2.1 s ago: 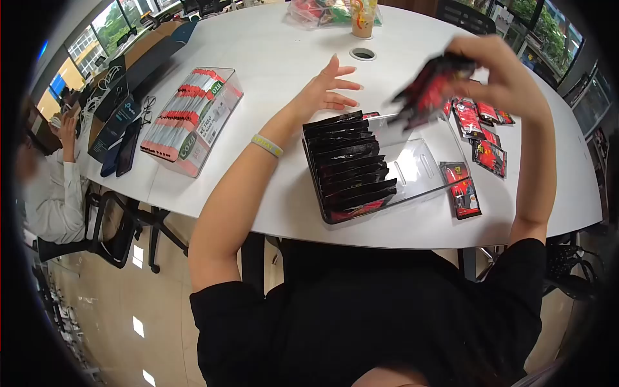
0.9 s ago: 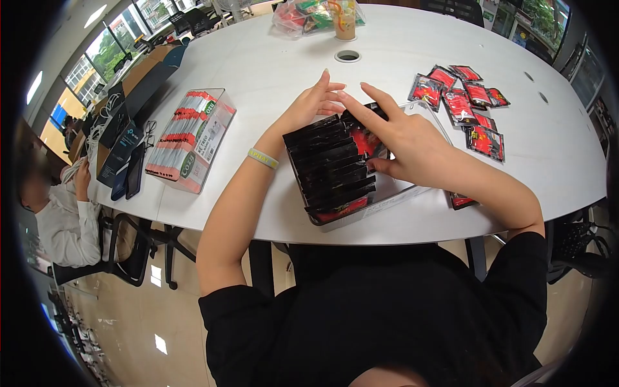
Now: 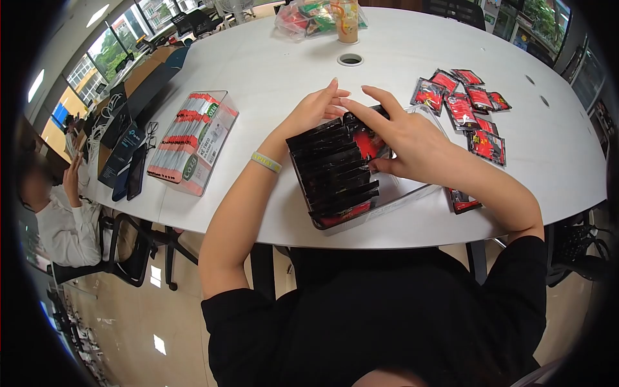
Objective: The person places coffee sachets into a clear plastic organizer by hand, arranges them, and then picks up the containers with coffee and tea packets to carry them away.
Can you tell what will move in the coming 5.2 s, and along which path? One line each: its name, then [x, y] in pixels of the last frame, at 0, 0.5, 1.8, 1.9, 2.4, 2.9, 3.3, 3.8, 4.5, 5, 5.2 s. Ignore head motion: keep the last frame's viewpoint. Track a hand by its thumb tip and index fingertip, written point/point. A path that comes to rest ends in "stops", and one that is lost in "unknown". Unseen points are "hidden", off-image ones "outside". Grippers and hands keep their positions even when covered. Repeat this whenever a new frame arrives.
stack of black and red coffee sachets: [367, 137] [367, 137] [369, 136] [370, 140] [363, 133] [362, 137] [363, 134] [358, 116] stops
black and red coffee sachet: [428, 95] [428, 95] [428, 95] [428, 95] [428, 95] [428, 95] [428, 95] [428, 95] [428, 87] [422, 76] [404, 140]
left hand: [333, 78]/[348, 97] [332, 78]/[348, 96] [331, 76]/[353, 96] [330, 76]/[351, 96] [332, 77]/[351, 98] [337, 79]/[353, 99] [340, 83]/[351, 105] [346, 91]/[349, 102] [349, 104]/[349, 102] [347, 115]/[350, 101] [347, 116]/[350, 102]
right hand: [382, 162]/[350, 104] [383, 161]/[351, 111] [384, 150]/[360, 95] [391, 168]/[356, 98] [384, 162]/[347, 99] [379, 161]/[340, 98] [377, 170]/[341, 102] [421, 82]/[425, 56] [433, 93]/[424, 86] [463, 59]/[450, 55] [416, 125]/[417, 125]

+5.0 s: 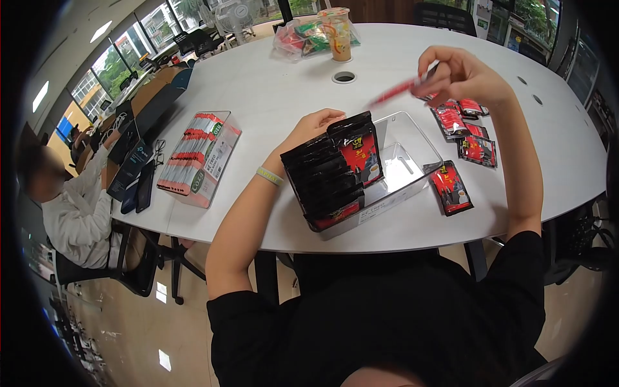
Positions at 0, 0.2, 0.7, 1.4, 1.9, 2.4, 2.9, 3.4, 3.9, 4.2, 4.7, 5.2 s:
black and red coffee sachet: [399, 90] [387, 149] [365, 163] [369, 171] [369, 171] [369, 171] hidden hidden hidden hidden hidden hidden
black and red coffee sachet: [450, 188] [450, 188] [450, 188] [450, 188] [454, 187] [456, 129] [373, 174] [375, 173] [367, 160] [368, 168] [365, 167] [371, 171]
right hand: [436, 69]/[426, 67] [397, 134]/[400, 134] [363, 144]/[386, 147] [422, 113]/[444, 109] [461, 203]/[449, 163] [471, 130]/[476, 109] [384, 174]/[365, 147] [386, 173]/[368, 141] [382, 149]/[373, 135] [379, 160]/[364, 136] [371, 166]/[359, 135] [430, 105]/[424, 80]

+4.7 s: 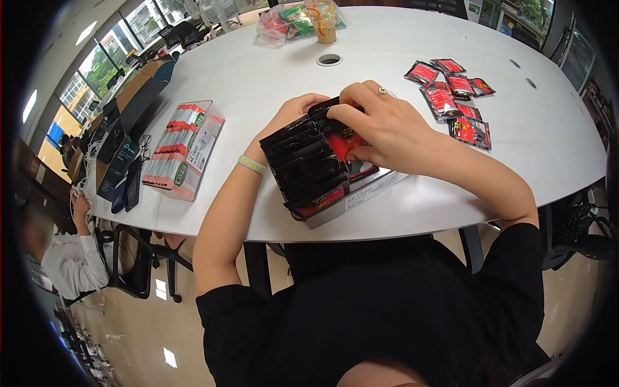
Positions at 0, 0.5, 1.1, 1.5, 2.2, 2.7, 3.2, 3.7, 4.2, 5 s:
black and red coffee sachet: [440, 102] [440, 102] [436, 96] [396, 139] [357, 153] [353, 137] stops
black and red coffee sachet: [471, 133] [471, 133] [471, 133] [471, 133] [471, 133] [472, 134] [433, 84] [367, 158] [364, 159] [360, 144]
black and red coffee sachet: [468, 113] [468, 113] [468, 113] [468, 113] [468, 113] [468, 113] [468, 113] [468, 113] [468, 113] [441, 108]
right hand: [357, 149]/[341, 117] [418, 84]/[412, 58] [448, 88]/[431, 74] [414, 122]/[393, 96] [370, 164]/[359, 128] [464, 135]/[458, 107] [465, 82]/[458, 68] [383, 164]/[370, 138] [377, 160]/[372, 89] [451, 121]/[445, 108]

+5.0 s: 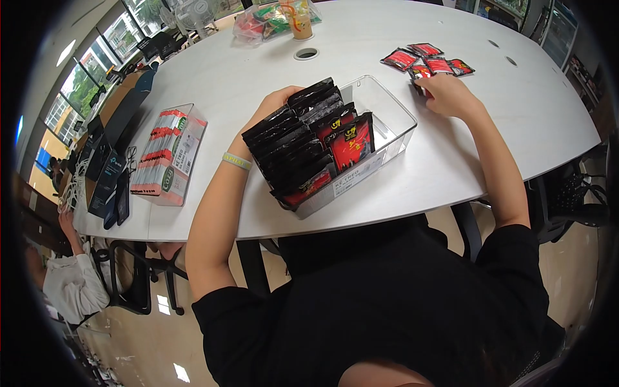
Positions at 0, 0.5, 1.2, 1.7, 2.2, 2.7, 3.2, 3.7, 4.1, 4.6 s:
black and red coffee sachet: [422, 89] [423, 64] [357, 145] [358, 152] stops
black and red coffee sachet: [399, 60] [399, 60] [399, 60] [399, 60] [398, 59] [387, 51] [407, 75] [399, 81] [405, 61] [359, 125]
right hand: [432, 101]/[425, 89] [439, 56]/[433, 35] [368, 139]/[376, 138] [380, 111]/[377, 96] [395, 77]/[401, 68] [408, 38]/[405, 40] [404, 42]/[400, 49] [396, 94]/[398, 60] [418, 70]/[399, 41] [369, 131]/[361, 122]

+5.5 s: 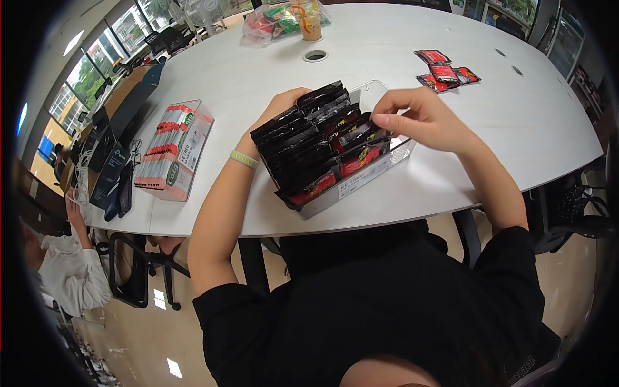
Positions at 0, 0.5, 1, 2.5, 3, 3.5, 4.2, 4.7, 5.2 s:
black and red coffee sachet: [443, 73] [443, 73] [443, 73] [443, 73] [443, 73] [443, 73] [443, 73] [431, 73] [391, 50]
left hand: [316, 115]/[321, 100] [314, 115]/[319, 100] [313, 114]/[320, 100] [316, 114]/[321, 102] [317, 116]/[320, 101] [318, 113]/[322, 98] [317, 112]/[322, 96] [317, 99]/[322, 88] [322, 106]/[335, 93]
right hand: [378, 119]/[376, 129] [384, 127]/[385, 126] [383, 131]/[386, 126] [393, 124]/[364, 111] [375, 86]/[350, 88] [363, 125]/[337, 80] [377, 88]/[338, 77] [450, 79]/[441, 71] [400, 52]/[396, 40]

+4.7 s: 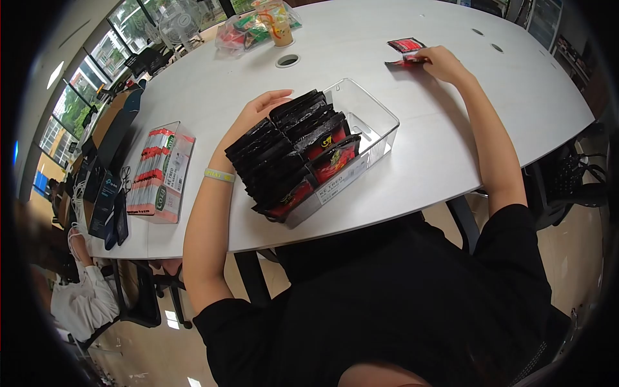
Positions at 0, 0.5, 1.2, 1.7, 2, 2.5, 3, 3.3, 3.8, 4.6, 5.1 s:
black and red coffee sachet: [406, 62] [356, 46] [287, 106] hidden hidden hidden hidden hidden hidden hidden hidden
black and red coffee sachet: [406, 45] [406, 45] [406, 45] [406, 45] [406, 45] [406, 45] [409, 43] [390, 47] [363, 57] [289, 82] [285, 83]
black and red coffee sachet: [408, 72] [408, 72] [408, 72] [408, 72] [408, 72] [405, 66] [403, 63] [393, 68] [373, 79] [275, 108] [270, 111]
black and red coffee sachet: [442, 60] [442, 60] [442, 60] [442, 60] [442, 60] [442, 60] [444, 57] hidden hidden [313, 72] [298, 74]
left hand: [289, 106]/[294, 94] [293, 113]/[307, 97] [265, 90]/[300, 98] [284, 99]/[306, 101] [279, 94]/[303, 105] [283, 96]/[301, 106] [286, 117]/[275, 102] [278, 120]/[274, 101] [284, 117]/[275, 101] [287, 110]/[274, 101] [289, 118]/[270, 94]
right hand: [427, 66]/[417, 58] [366, 46]/[362, 34] [308, 63]/[293, 104] [306, 80]/[315, 81] [299, 84]/[306, 95] [324, 47]/[322, 64] [408, 47]/[410, 40] [392, 55]/[393, 50] [375, 54]/[375, 61] [303, 100]/[303, 85] [296, 91]/[301, 83]

